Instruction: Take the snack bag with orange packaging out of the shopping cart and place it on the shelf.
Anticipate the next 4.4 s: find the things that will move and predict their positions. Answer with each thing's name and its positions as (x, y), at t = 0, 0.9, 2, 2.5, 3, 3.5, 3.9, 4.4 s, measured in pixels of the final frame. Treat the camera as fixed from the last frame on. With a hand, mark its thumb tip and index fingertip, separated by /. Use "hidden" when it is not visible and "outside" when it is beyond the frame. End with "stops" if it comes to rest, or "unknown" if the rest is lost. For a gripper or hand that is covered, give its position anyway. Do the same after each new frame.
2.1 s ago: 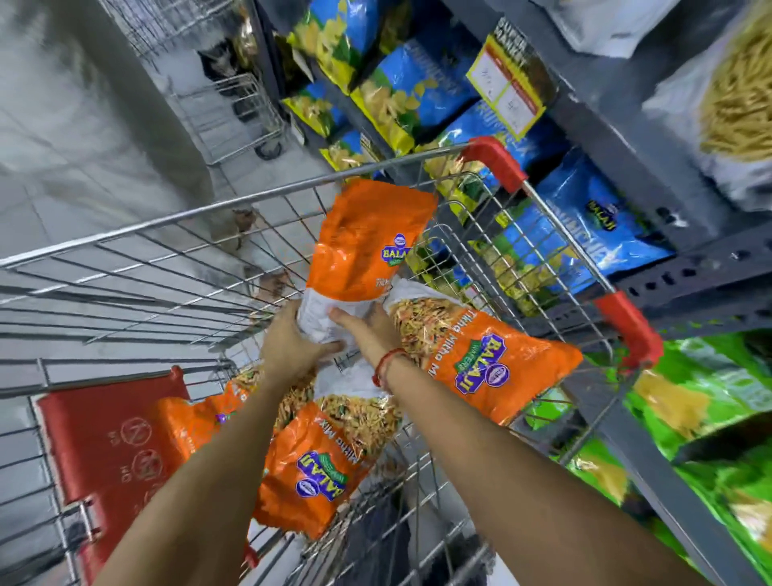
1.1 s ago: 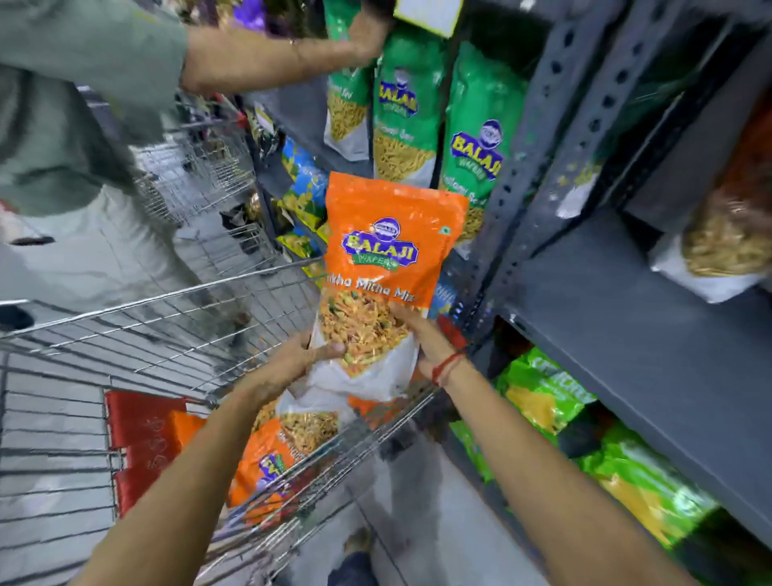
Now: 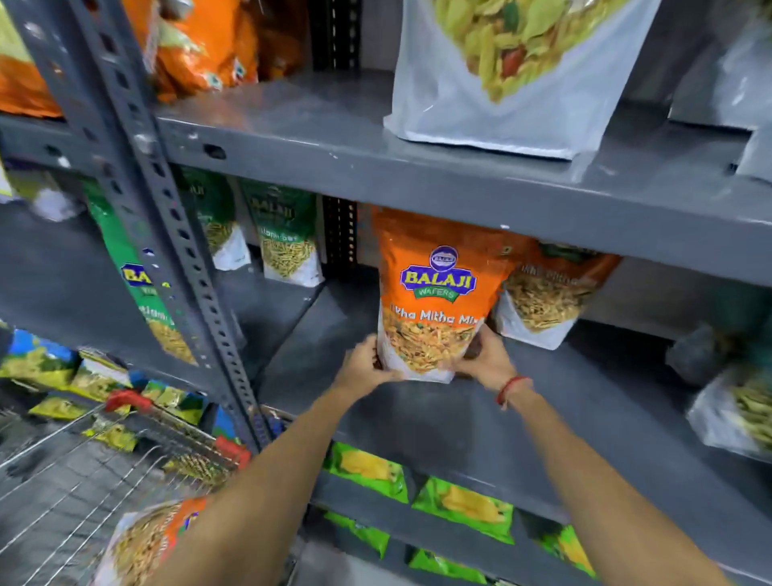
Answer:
orange Balaji snack bag: (151, 538) (151, 538) (140, 546) (122, 540) outside (161, 449) (478, 388) (611, 332)
left hand: (410, 378)/(391, 346) (307, 432)/(307, 417) unknown
right hand: (434, 373)/(453, 330) (392, 406)/(407, 392) (172, 531)/(181, 525) (129, 528)/(138, 507) outside/(126, 473) (236, 541)/(261, 462) (478, 495)/(502, 419) (590, 414)/(624, 363)

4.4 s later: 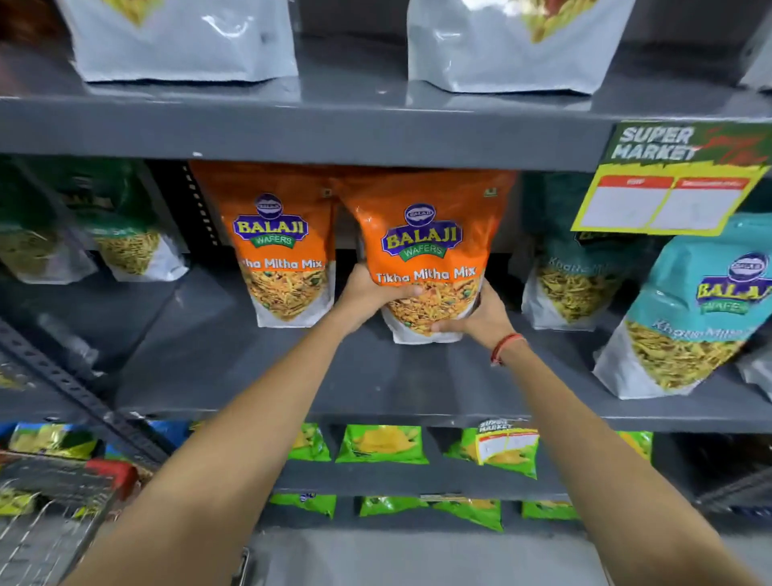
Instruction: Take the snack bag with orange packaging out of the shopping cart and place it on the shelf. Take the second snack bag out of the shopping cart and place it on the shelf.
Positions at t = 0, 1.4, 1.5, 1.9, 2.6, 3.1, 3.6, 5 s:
orange Balaji snack bag: (422, 251) hidden hidden hidden hidden hidden hidden (394, 292)
orange Balaji snack bag: outside outside outside outside outside outside outside (261, 307)
left hand: (421, 293)/(405, 265) outside outside outside outside outside outside (107, 483)/(101, 468)
right hand: (428, 328)/(454, 278) outside/(14, 521) outside outside outside outside (2, 571)/(7, 483) (248, 421)/(280, 389)

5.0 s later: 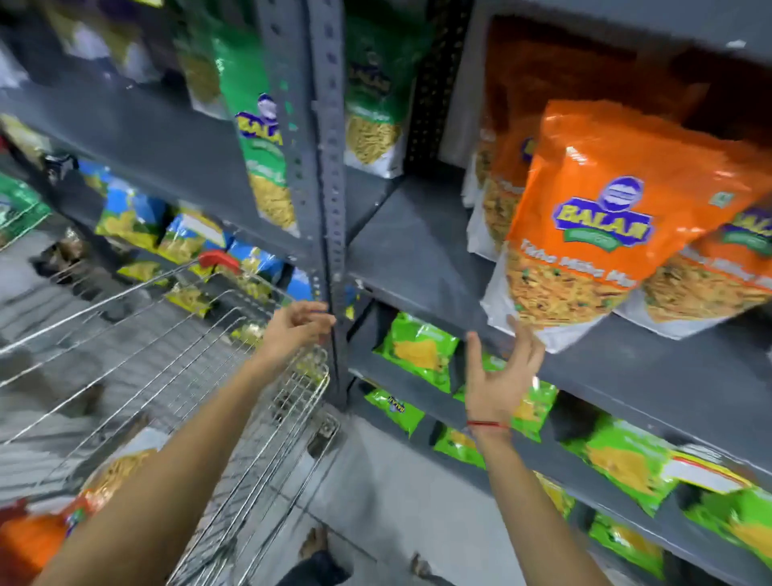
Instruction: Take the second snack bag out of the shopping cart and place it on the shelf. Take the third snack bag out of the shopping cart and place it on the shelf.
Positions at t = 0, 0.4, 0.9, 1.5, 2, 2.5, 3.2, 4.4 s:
orange Balaji snack bag: (84, 501) (84, 501) (84, 512) (105, 509) (94, 412) (175, 297) (758, 296) outside
left hand: (332, 329)/(330, 315) (168, 447)/(174, 447) (134, 498)/(169, 511) (159, 476)/(172, 479) (158, 432)/(169, 425) (193, 320)/(175, 294) (738, 335)/(701, 254) (433, 225)/(443, 224)
right hand: (472, 332)/(502, 317) (214, 389)/(216, 365) (133, 444)/(132, 434) (152, 452)/(158, 441) (181, 436)/(187, 392) (269, 383)/(265, 324) (668, 406)/(720, 341) (596, 367)/(602, 372)

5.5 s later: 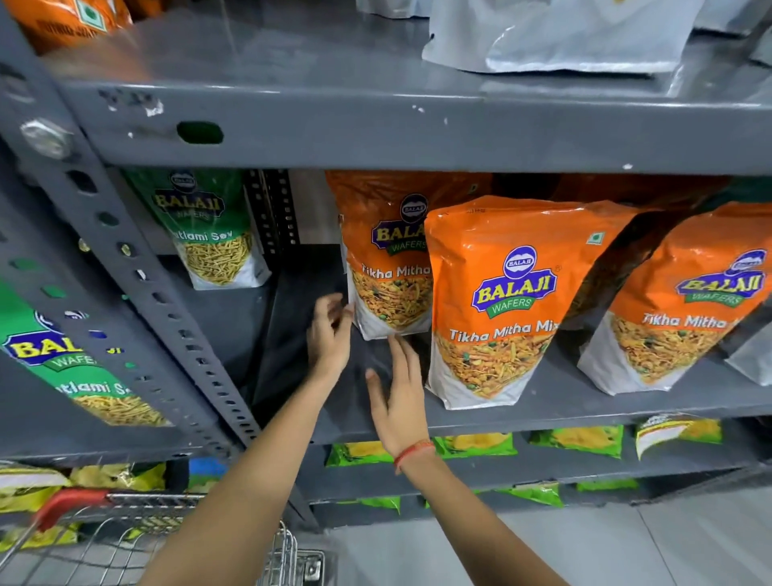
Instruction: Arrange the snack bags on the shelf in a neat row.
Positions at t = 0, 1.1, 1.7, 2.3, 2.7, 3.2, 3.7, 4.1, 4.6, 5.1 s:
orange Balaji snack bag: (396, 254) (415, 187) stops
orange Balaji snack bag: (609, 260) (609, 260) (609, 260) (579, 261) (554, 260) (606, 177) stops
orange Balaji snack bag: (507, 302) (411, 309) (387, 308) stops
orange Balaji snack bag: (688, 302) (688, 302) (688, 302) (688, 302) (688, 302) (688, 302) (638, 293) (597, 300) (589, 296) (589, 296)
teal Balaji snack bag: (755, 350) (755, 350) (755, 350) (755, 350) (755, 350) (755, 350) (755, 350) (755, 350) (755, 350) outside
left hand: (350, 310)/(344, 303) (355, 365)/(365, 356) (528, 336)/(522, 317) (510, 304)/(508, 309) (487, 307)/(482, 309) (619, 335)/(611, 323) (616, 376)/(575, 341) (563, 380)/(544, 347) (719, 410)/(725, 410) outside/(751, 319)
right hand: (371, 367)/(387, 334) (424, 406)/(454, 368) (523, 361)/(548, 337) (540, 356)/(556, 319) (527, 360)/(531, 322) (717, 367)/(733, 351) (653, 361)/(661, 329) (624, 377)/(627, 339) outside outside

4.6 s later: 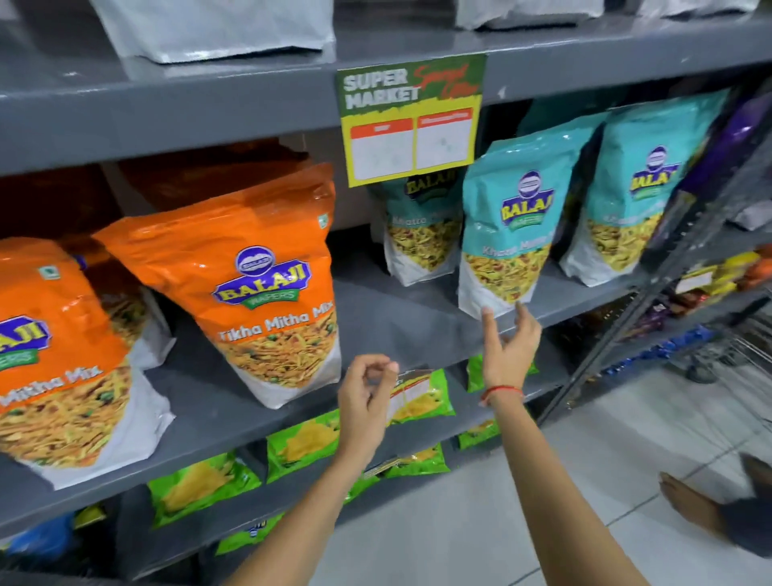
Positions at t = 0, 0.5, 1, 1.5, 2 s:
teal Balaji snack bag: (516, 224) (513, 220) (472, 232) (464, 227) (464, 227)
left hand: (395, 365)/(393, 365) (488, 292)/(461, 267) (436, 300)/(426, 286) (533, 308)/(535, 300) (609, 248)/(566, 234)
right hand: (483, 307)/(512, 301) (532, 253)/(530, 253) (492, 281)/(494, 272) (601, 274)/(596, 274) (665, 221)/(669, 230)

